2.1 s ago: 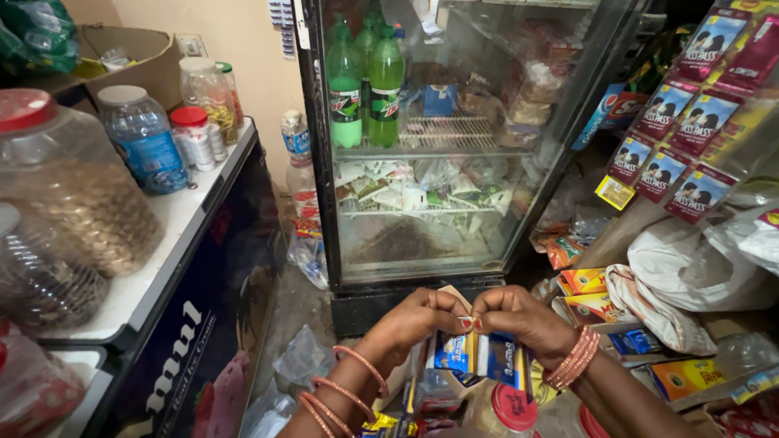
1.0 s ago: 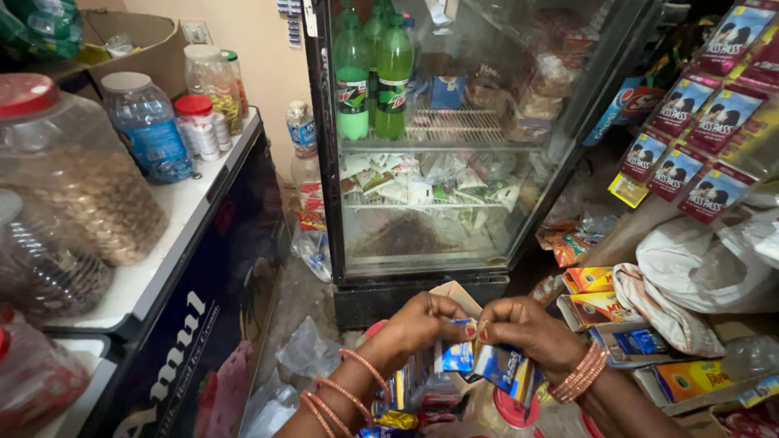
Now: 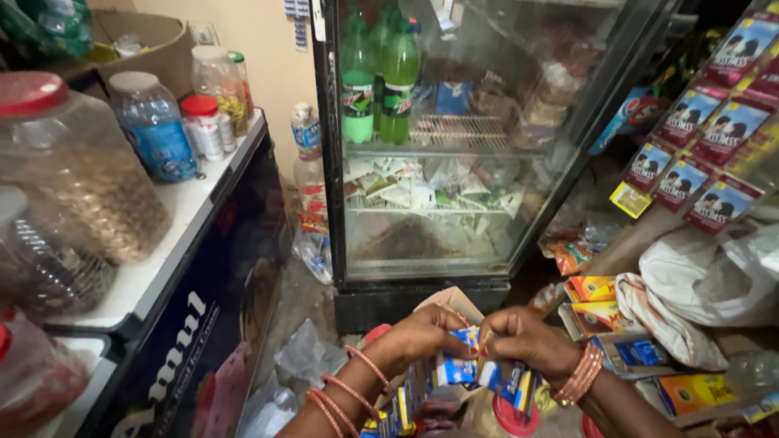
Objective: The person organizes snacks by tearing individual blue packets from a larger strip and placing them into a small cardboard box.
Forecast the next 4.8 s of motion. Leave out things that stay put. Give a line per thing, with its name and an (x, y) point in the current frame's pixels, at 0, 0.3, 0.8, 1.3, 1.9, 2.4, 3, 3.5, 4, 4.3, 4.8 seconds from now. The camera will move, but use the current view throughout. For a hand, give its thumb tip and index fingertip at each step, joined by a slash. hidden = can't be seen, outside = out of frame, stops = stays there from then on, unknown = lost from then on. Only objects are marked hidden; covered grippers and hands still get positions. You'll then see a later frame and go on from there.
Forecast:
long strip of blue packets: (441, 371) (447, 374) (445, 381) (447, 377) (447, 381) (442, 374) (410, 375) (405, 396) (415, 387) (420, 379) (435, 361)
short piece of blue packets: (509, 381) (513, 390) (515, 393) (512, 391) (519, 388) (511, 382) (552, 406) (496, 356) (475, 356) hidden hidden
left hand: (468, 354)/(475, 348) (467, 365)/(464, 364) (467, 383)/(468, 377) (468, 372)/(467, 370) (470, 388)/(468, 382) (466, 373)/(469, 367) (427, 372)/(428, 366) (431, 387)/(432, 383) (441, 357)/(442, 356) (445, 320)/(446, 321) (452, 328)/(463, 323)
right hand: (485, 354)/(486, 357) (484, 372)/(482, 371) (485, 386)/(482, 383) (487, 383)/(483, 378) (491, 390)/(487, 382) (487, 381)/(486, 377) (515, 391)/(510, 386) (487, 327)/(481, 325) (471, 330)/(459, 326) (437, 353)/(440, 365) (496, 295)/(493, 282)

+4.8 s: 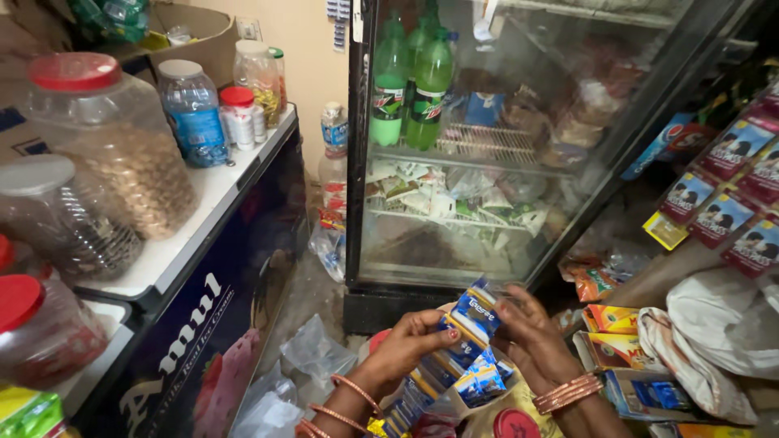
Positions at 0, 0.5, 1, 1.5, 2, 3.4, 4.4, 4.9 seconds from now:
long strip of blue packets: (436, 369) (428, 410) (453, 430) outside outside outside outside (420, 422)
short piece of blue packets: hidden (492, 412) outside outside outside outside outside (548, 422)
left hand: (457, 337)/(468, 334) (459, 381)/(469, 382) (486, 411)/(476, 413) (537, 426)/(536, 425) outside outside outside (436, 424)/(438, 416)
right hand: (506, 309)/(504, 296) (477, 373)/(462, 356) (494, 408)/(495, 411) (547, 424)/(545, 426) outside outside outside (527, 411)/(524, 415)

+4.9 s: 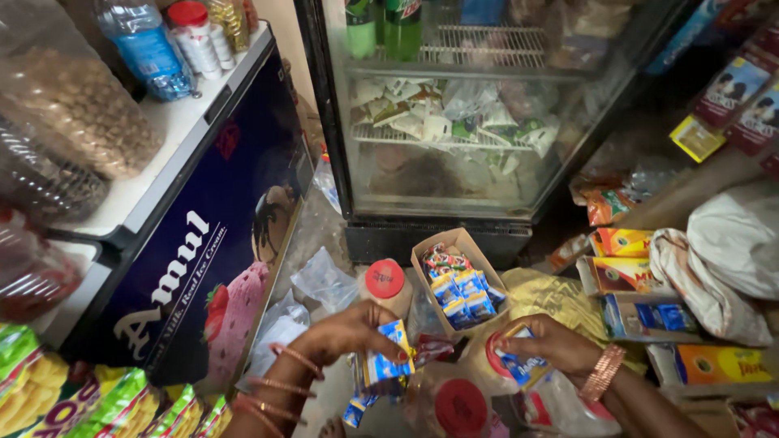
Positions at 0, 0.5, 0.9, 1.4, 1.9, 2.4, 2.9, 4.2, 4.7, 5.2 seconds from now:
long strip of blue packets: (383, 363) (395, 365) (425, 342) (462, 339) (457, 380) (460, 393) stops
short piece of blue packets: (521, 361) (466, 291) (466, 291) hidden hidden hidden hidden hidden hidden hidden
left hand: (399, 365)/(404, 357) (402, 386)/(410, 379) (441, 313)/(446, 314) (458, 342)/(464, 336) (497, 343)/(505, 344) (495, 335)/(496, 332) (492, 338)/(491, 328) (484, 364)/(482, 366) (489, 379)/(482, 382) (483, 377)/(481, 378)
right hand: (503, 350)/(501, 354) (485, 282)/(493, 273) (443, 347)/(433, 343) (532, 287)/(519, 290) (530, 347)/(527, 323) (514, 350)/(519, 348) (521, 346)/(525, 344) (502, 365)/(502, 370) (504, 390)/(503, 389) (505, 370)/(506, 371)

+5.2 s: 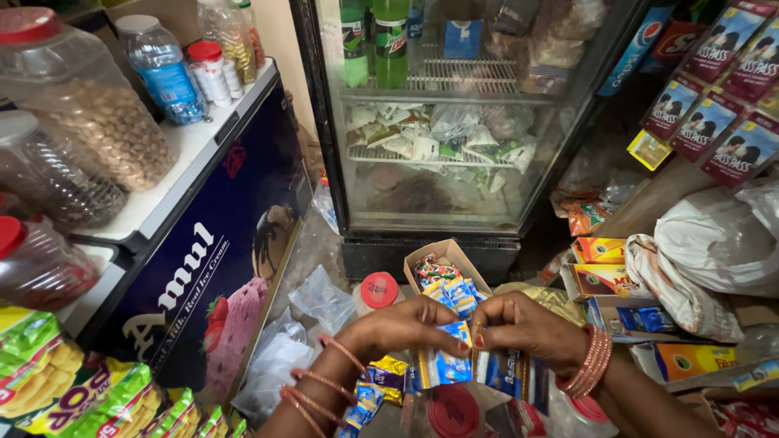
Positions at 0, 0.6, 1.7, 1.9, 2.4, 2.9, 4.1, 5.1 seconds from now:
long strip of blue packets: (436, 365) (434, 373) (413, 373) (375, 366) (369, 373) (402, 338) (452, 367) (453, 366)
short piece of blue packets: (505, 370) (509, 381) (489, 379) (510, 368) (454, 289) (454, 289) hidden hidden
left hand: (460, 347)/(459, 349) (461, 366)/(462, 364) (436, 377)/(438, 372) (388, 370)/(392, 365) (380, 381)/(380, 377) (419, 309)/(423, 307) (476, 325)/(481, 321) (468, 337)/(469, 335)
right hand: (480, 341)/(481, 343) (481, 374)/(476, 371) (461, 385)/(456, 382) (477, 358)/(474, 354) (465, 282)/(467, 271) (423, 328)/(417, 331) (483, 350)/(489, 317) (500, 331)/(487, 315)

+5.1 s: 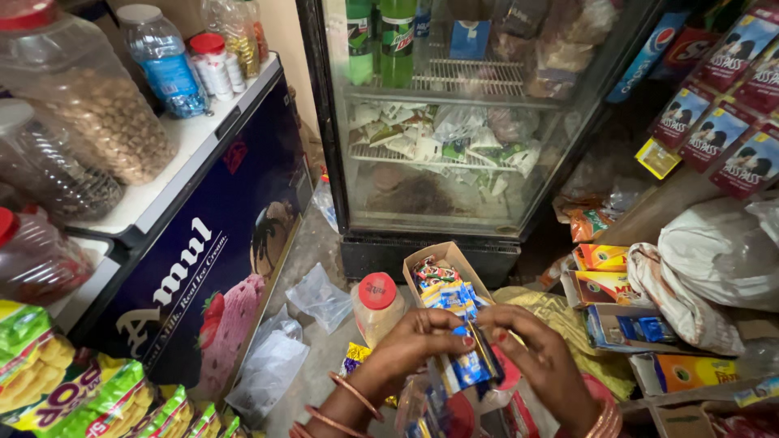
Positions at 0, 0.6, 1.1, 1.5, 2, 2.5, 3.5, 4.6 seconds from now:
long strip of blue packets: (448, 372) (433, 383) (439, 357) (431, 359) (446, 347) (432, 360) (427, 357) (430, 340)
short piece of blue packets: hidden (491, 392) (485, 362) (495, 373) (496, 354) (497, 367) (493, 362) (489, 344)
left hand: (464, 343)/(465, 340) (459, 354)/(453, 361) (456, 321)/(456, 327) (454, 339)/(442, 343) (465, 318)/(462, 325) (453, 358)/(458, 355) (448, 366)/(444, 358) (453, 346)/(456, 340)
right hand: (497, 338)/(484, 320) (472, 364)/(471, 372) (469, 329)/(469, 337) (475, 343)/(474, 350) (479, 326)/(480, 330) (475, 361)/(472, 362) (466, 364)/(462, 360) (471, 348)/(473, 347)

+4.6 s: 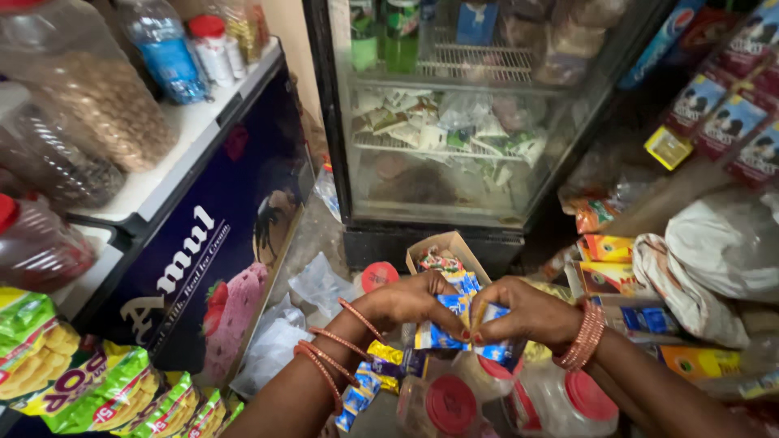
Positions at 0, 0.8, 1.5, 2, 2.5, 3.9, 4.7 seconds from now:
long strip of blue packets: (436, 331) (445, 272) (385, 283) (414, 289) (463, 272) (480, 328) (475, 325)
short piece of blue packets: (497, 337) (505, 273) (498, 317) (454, 293) hidden hidden hidden
left hand: (459, 338)/(463, 332) (473, 279)/(472, 276) (382, 249)/(394, 250) (411, 247)/(424, 249) (461, 264)/(467, 265) (504, 276)/(494, 267) (494, 302)/(496, 301)
right hand: (478, 341)/(480, 340) (496, 279)/(494, 276) (495, 279)/(486, 286) (464, 259)/(449, 263) (509, 225)/(500, 222) (523, 277)/(522, 272) (510, 304)/(506, 302)

